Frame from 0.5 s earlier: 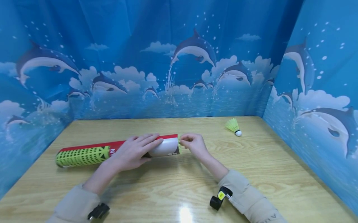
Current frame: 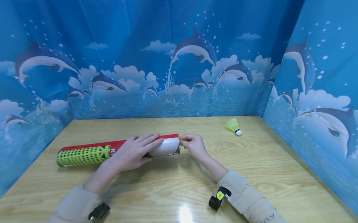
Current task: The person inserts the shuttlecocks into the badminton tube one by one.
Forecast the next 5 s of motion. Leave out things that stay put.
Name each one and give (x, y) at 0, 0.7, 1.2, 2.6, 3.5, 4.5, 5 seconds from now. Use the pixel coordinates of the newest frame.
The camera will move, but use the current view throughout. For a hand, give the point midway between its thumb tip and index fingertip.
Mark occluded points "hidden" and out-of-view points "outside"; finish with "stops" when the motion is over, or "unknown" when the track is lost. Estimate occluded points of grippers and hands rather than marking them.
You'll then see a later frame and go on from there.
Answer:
yellow shuttlecock: (234, 127) (234, 127) (234, 127) (234, 127) (232, 130) (231, 132) (226, 128)
right hand: (178, 141) (182, 139) (204, 129) (234, 117) (234, 123) stops

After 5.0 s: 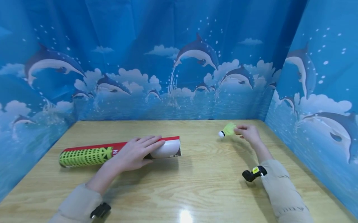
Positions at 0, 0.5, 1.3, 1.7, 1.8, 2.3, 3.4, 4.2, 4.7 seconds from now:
yellow shuttlecock: (228, 131) (217, 130) (192, 140) (187, 141) (187, 142) (185, 144) (181, 144) hidden hidden
right hand: (235, 129) (225, 131) (200, 142) (194, 146) (194, 146) (188, 148) (182, 149) (181, 150) unknown

